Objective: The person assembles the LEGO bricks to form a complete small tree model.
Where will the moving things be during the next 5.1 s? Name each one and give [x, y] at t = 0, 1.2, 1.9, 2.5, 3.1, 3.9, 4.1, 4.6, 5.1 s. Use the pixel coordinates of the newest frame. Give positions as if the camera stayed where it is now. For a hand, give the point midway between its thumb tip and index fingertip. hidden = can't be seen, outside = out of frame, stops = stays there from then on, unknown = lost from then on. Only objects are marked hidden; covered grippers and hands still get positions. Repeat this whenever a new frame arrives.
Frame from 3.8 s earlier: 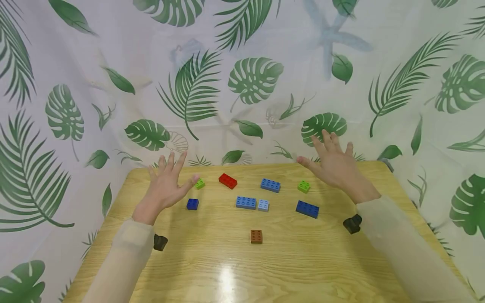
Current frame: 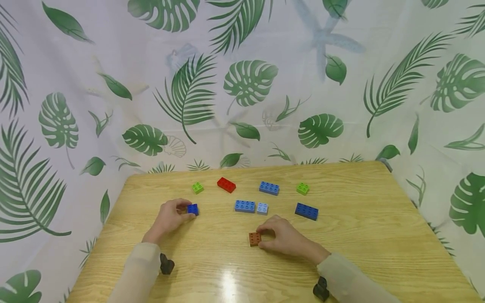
small dark blue square brick: [193, 210] [237, 221] [250, 231] [253, 233] stops
left hand: [206, 204] [246, 216] [258, 226] [261, 228] stops
right hand: [263, 231] [261, 229] [262, 229] [261, 230] [261, 230] [265, 226] [271, 216] [296, 188] [304, 184]

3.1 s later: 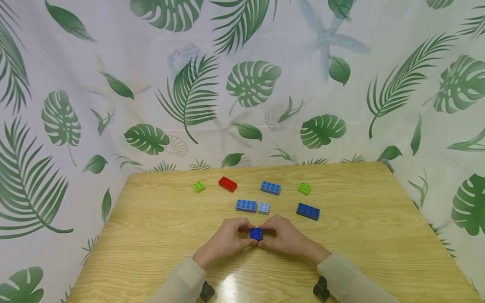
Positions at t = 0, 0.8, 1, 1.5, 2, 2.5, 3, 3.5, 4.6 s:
lime green square brick: [304, 189] [304, 189] [304, 189] [304, 189] [304, 188] [304, 188] [304, 188] [291, 193] [264, 225]
right hand: [263, 231] [267, 227] [273, 217] [298, 189] [306, 185] [307, 184] [307, 185] [296, 188] [270, 219]

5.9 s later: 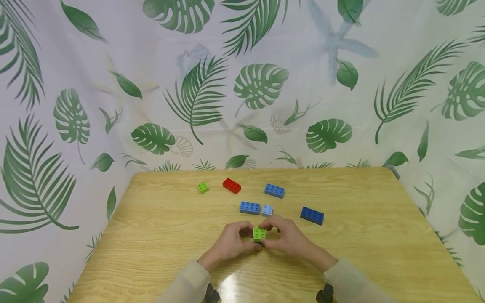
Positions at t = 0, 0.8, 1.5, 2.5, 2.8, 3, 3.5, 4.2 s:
long light blue brick: [250, 208] [250, 208] [250, 208] [250, 208] [250, 208] [250, 208] [249, 209] [243, 218]
left hand: [266, 233] [267, 233] [267, 233] [256, 201] [258, 202] [258, 202] [256, 205] [251, 213]

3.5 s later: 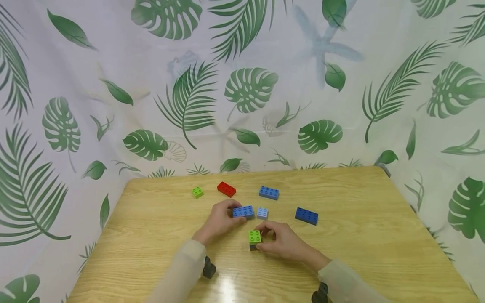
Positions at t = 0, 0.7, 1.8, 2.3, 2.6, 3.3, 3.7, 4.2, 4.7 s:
long light blue brick: [243, 212] [237, 221] [243, 234] stops
left hand: [251, 208] [246, 216] [251, 230] [251, 230] [251, 230] [259, 229] stops
right hand: [261, 231] [261, 231] [262, 231] [262, 231] [257, 228] [257, 230] [257, 230] [271, 216] [296, 206]

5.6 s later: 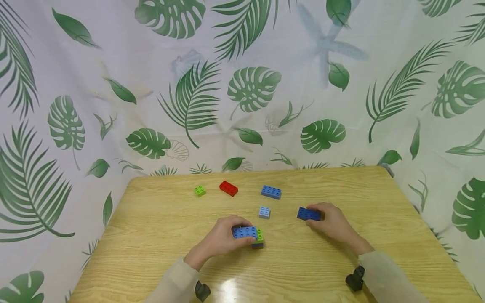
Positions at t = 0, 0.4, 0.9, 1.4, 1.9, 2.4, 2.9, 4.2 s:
long dark blue brick: [309, 215] [306, 213] [290, 215] [277, 221] [270, 228] stops
right hand: [308, 209] [306, 208] [292, 209] [279, 216] [272, 222] stops

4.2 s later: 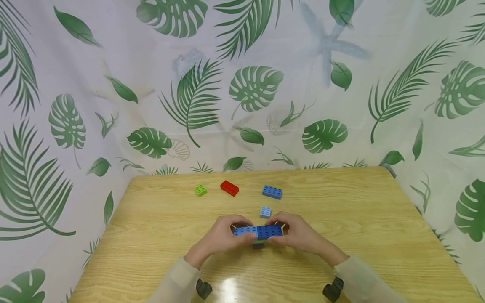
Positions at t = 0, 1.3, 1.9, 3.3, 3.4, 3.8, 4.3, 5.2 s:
long red brick: [230, 188] [230, 188] [232, 190] [241, 208] [242, 210] [248, 222] [250, 228] [251, 229]
left hand: [260, 223] [238, 183] [238, 185] [245, 206] [246, 208] [251, 219] [253, 224] [254, 226]

